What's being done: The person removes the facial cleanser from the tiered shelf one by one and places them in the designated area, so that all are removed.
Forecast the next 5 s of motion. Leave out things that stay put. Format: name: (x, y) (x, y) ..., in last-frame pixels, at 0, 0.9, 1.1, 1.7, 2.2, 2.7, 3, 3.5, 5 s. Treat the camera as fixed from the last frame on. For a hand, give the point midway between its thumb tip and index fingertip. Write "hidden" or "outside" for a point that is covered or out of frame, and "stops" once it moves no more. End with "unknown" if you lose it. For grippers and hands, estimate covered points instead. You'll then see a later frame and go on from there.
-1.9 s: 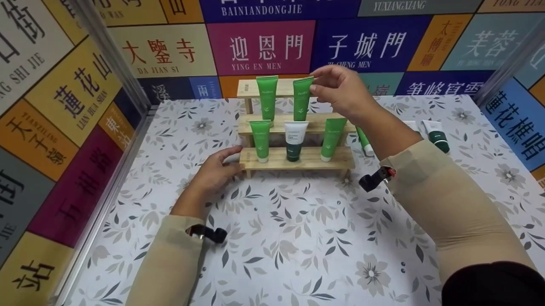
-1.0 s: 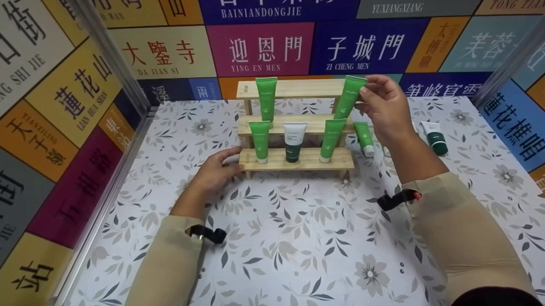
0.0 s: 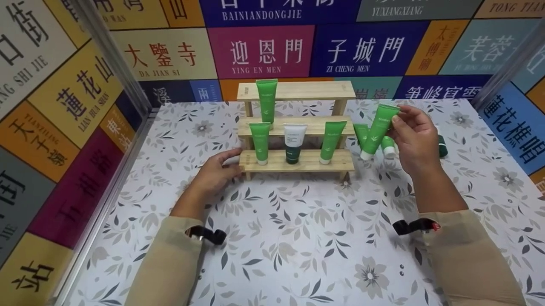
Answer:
large green cleanser tube: (378, 131) (371, 163) (370, 166) (366, 178) stops
right hand: (400, 108) (381, 136) (378, 141) (372, 152) (373, 152) (377, 152) (381, 144) (374, 140) (319, 84)

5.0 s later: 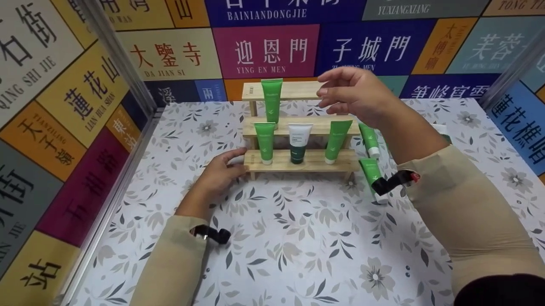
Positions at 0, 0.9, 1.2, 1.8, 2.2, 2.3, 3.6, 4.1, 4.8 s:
large green cleanser tube: (272, 99) (272, 100) (274, 101) (298, 99) (329, 101) (338, 101) (413, 136) (408, 145) (400, 166)
right hand: (325, 84) (286, 82) (286, 83) (312, 77) (346, 77) (353, 77) (436, 112) (430, 122) (415, 138)

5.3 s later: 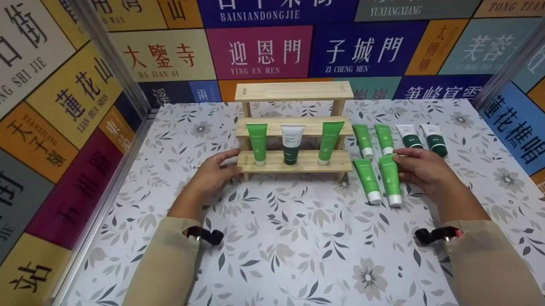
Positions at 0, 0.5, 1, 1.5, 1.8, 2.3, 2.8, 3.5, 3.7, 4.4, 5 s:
right hand: (396, 151) (395, 152) (398, 152) (397, 155) (397, 154) (393, 143) (375, 138) (355, 123) (352, 120) (346, 123) (348, 122)

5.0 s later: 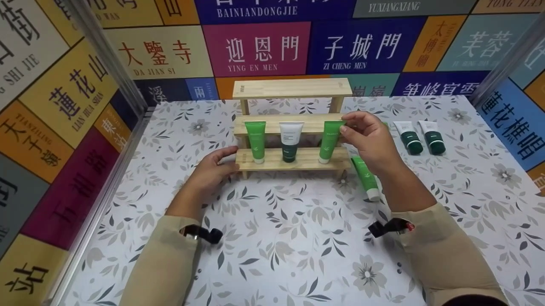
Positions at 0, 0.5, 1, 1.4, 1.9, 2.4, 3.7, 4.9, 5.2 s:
green cleanser tube: (329, 141) (337, 141) (366, 140) (395, 144) (420, 152) (417, 159) (414, 175) stops
right hand: (347, 119) (354, 118) (384, 115) (417, 119) (439, 127) (432, 132) (417, 145) (417, 151) (419, 146)

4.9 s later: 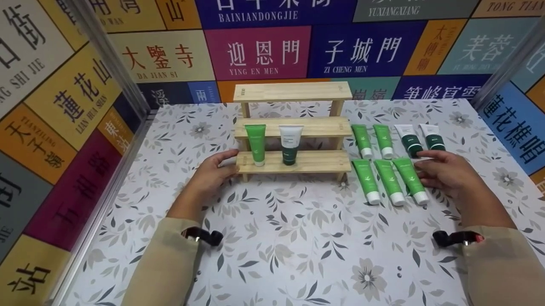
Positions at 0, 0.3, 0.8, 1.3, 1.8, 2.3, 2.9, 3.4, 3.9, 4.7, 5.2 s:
white and dark green tube: (290, 144) (290, 144) (290, 144) (290, 144) (290, 144) (290, 144) (290, 144) (291, 144) (295, 146) (327, 144) (370, 150)
right hand: (418, 154) (420, 149) (391, 143) (355, 144) (332, 134) (318, 127) (309, 125) (304, 127) (308, 126) (344, 118) (389, 125)

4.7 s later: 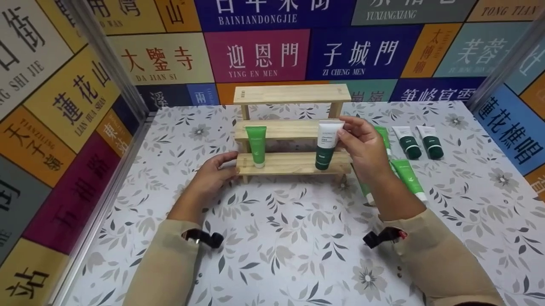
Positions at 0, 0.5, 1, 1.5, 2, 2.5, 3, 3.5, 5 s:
white and dark green tube: (326, 145) (369, 151) (415, 158) (438, 164) (439, 173) (435, 178) (431, 181) stops
right hand: (344, 120) (388, 127) (437, 135) (458, 136) (451, 143) (446, 149) (442, 155) (443, 159) (357, 133)

